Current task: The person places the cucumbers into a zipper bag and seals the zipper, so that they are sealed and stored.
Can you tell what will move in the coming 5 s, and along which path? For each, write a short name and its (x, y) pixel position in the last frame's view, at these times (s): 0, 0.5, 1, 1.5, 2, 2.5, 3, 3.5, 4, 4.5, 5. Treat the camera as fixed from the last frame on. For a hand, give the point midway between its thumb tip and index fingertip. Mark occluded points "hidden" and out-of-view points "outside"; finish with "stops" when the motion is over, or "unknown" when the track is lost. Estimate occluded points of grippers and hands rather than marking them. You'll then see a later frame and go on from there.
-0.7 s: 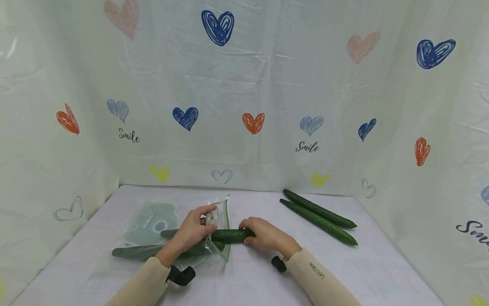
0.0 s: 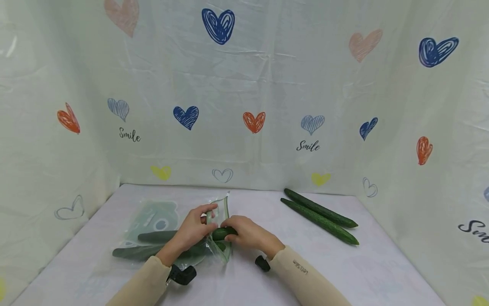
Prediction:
green cucumber: (189, 235) (181, 236) (177, 237) (172, 237) (171, 238) stops
right hand: (219, 237) (216, 236) (216, 237) (213, 241) (217, 238) (215, 241) (218, 240) (253, 230) (289, 220) (312, 218) (317, 222)

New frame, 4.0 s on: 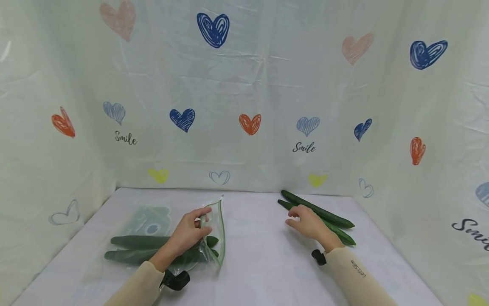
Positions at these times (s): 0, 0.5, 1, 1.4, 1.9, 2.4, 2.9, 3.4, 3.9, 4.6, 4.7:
green cucumber: (317, 222) (316, 222) (316, 221) (316, 223) (315, 225) (313, 226) (313, 226) (309, 225) (294, 222) (266, 226) (265, 226)
right hand: (286, 221) (309, 219) (314, 223) (315, 225) (320, 232) (321, 233) (322, 233) (318, 231) (300, 226) (275, 231) (274, 231)

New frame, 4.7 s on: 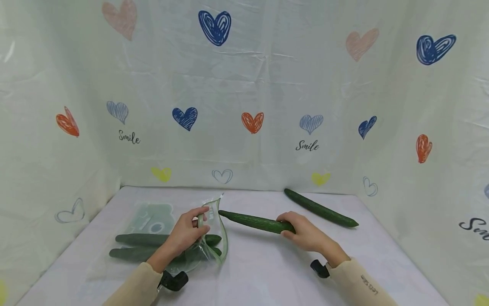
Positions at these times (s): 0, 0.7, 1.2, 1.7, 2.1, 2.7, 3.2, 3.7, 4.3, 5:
green cucumber: (267, 225) (242, 227) (232, 228) (225, 229) (220, 228) (207, 228) (200, 229) (201, 229) (201, 229) (188, 227)
right hand: (277, 230) (255, 231) (250, 231) (243, 230) (237, 229) (218, 231) (211, 231) (215, 230) (229, 234) (215, 229)

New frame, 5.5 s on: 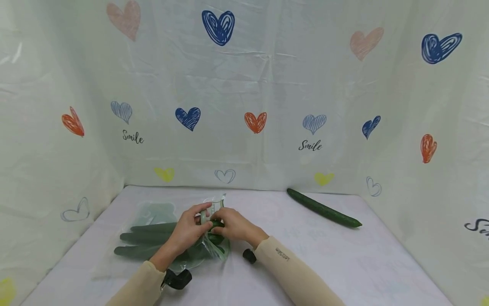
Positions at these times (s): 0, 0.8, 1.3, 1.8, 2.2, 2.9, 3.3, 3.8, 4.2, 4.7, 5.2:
green cucumber: (322, 210) (322, 210) (322, 210) (322, 210) (322, 210) (323, 209) (323, 209) (323, 210) (320, 209) (298, 206) (276, 212)
right hand: (207, 230) (210, 230) (216, 226) (247, 219) (282, 214) (317, 208) (327, 214) (328, 215) (326, 213) (304, 210) (283, 215)

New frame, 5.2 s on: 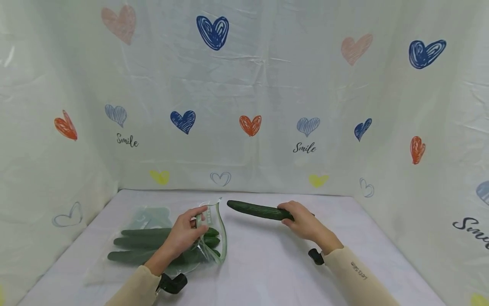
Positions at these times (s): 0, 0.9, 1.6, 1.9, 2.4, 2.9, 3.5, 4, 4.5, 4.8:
green cucumber: (271, 213) (262, 224) (232, 220) (218, 220) (210, 219) stops
right hand: (278, 217) (271, 228) (239, 224) (226, 223) (218, 223) (218, 224) (234, 226) (237, 230) (236, 228) (233, 226)

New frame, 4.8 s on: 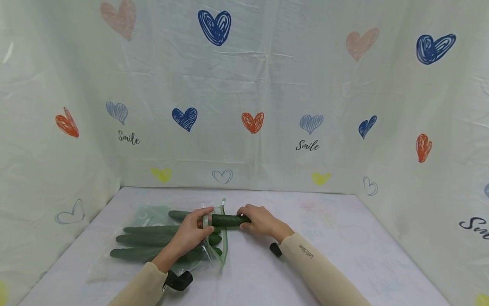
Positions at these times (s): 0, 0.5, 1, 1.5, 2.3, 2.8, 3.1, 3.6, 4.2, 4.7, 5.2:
green cucumber: (213, 220) (193, 218) (189, 219) (189, 219) (181, 220) stops
left hand: (210, 220) (209, 217) (209, 218) (210, 220) (210, 219) (209, 218) (210, 218) (209, 218) (215, 222) (207, 206) (211, 199)
right hand: (235, 224) (217, 222) (215, 221) (226, 224) (216, 220) (211, 221) (212, 222) (215, 223) (231, 219) (221, 212) (217, 205)

